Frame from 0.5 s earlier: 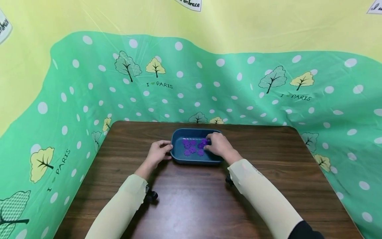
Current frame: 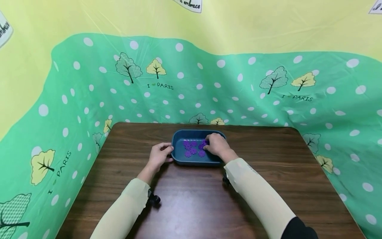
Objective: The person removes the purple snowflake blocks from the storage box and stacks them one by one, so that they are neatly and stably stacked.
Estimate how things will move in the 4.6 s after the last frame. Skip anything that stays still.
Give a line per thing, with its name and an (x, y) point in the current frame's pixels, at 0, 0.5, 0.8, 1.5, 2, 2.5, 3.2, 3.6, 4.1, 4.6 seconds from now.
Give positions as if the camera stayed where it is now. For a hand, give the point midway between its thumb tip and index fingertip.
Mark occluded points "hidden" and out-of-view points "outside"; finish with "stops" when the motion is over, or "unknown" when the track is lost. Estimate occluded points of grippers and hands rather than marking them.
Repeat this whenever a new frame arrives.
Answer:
purple snowflake block: (206, 142) (205, 143) (205, 142) (205, 141) (206, 141) (216, 138) (239, 145) (245, 149) (246, 152) (246, 152)
right hand: (210, 143) (210, 143) (210, 143) (210, 141) (212, 141) (222, 139) (245, 145) (252, 150) (253, 153) (253, 154)

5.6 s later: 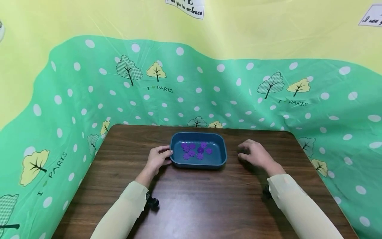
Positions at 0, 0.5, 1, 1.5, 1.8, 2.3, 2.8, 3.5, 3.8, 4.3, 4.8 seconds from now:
purple snowflake block: (201, 156) (201, 156) (201, 156) (201, 156) (201, 156) (200, 156) (199, 156) (199, 154) (200, 151) (204, 148) (214, 146)
right hand: (245, 151) (230, 144) (212, 148) (207, 156) (206, 158) (204, 158) (204, 158) (204, 155) (205, 153) (210, 150) (219, 147)

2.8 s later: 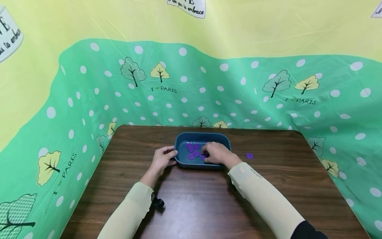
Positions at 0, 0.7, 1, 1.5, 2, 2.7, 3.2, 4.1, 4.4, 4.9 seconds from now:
purple snowflake block: (204, 157) (204, 155) (205, 151) (209, 149) (219, 146) (239, 148) (250, 152) (249, 155) stops
right hand: (208, 158) (209, 156) (209, 153) (214, 150) (224, 147) (245, 148) (257, 153) (257, 157) stops

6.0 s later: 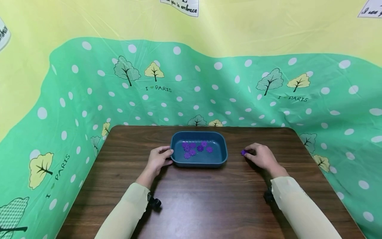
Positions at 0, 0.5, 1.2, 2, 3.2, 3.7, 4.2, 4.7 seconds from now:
right hand: (252, 153) (249, 143) (223, 139) (212, 148) (214, 153) (213, 153) (212, 149) (214, 146)

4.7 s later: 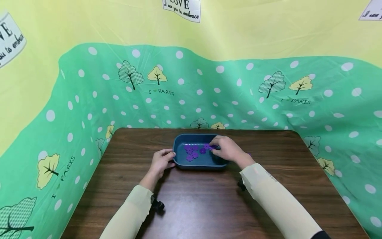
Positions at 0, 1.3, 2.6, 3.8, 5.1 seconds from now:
purple snowflake block: (213, 147) (232, 146) (247, 154) stops
right hand: (217, 149) (238, 147) (255, 155) (254, 157) (255, 150)

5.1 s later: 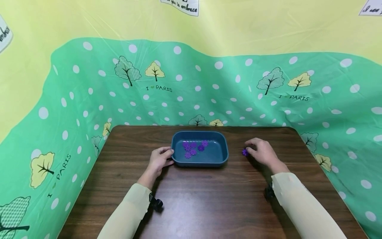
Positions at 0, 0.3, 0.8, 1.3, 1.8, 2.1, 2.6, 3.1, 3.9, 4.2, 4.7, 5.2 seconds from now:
right hand: (253, 146) (249, 140) (232, 136) (216, 139) (210, 143) (210, 145) (210, 147) (210, 147) (208, 146) (208, 145) (211, 144) (217, 143)

